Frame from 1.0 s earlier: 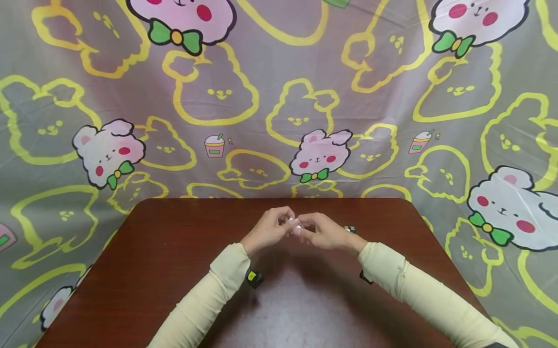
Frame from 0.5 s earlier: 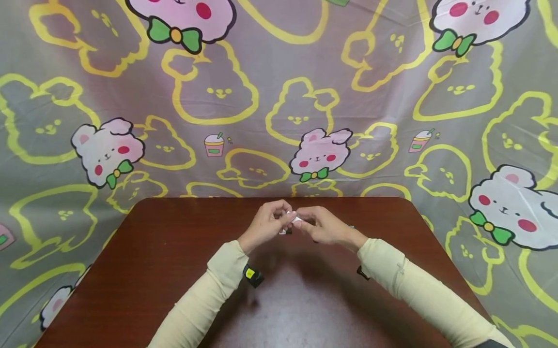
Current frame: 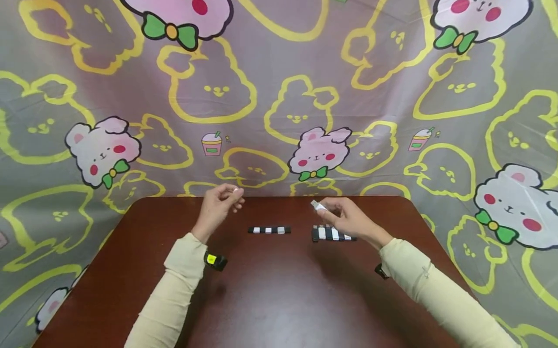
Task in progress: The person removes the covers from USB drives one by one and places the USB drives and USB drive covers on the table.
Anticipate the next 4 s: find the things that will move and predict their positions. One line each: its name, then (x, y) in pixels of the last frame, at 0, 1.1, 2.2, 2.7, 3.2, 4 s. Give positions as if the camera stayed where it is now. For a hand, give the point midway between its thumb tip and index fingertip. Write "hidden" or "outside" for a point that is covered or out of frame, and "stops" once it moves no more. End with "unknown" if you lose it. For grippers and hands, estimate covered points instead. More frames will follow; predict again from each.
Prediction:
white USB drive: (319, 207) (311, 207) (308, 232) stops
white USB drive cover: (236, 191) hidden (261, 217) (270, 214) (290, 213) hidden
left hand: (244, 192) (256, 208) (265, 217) (271, 217) (291, 216) unknown
right hand: (315, 217) (314, 214) (311, 236) (315, 232) (327, 210) unknown

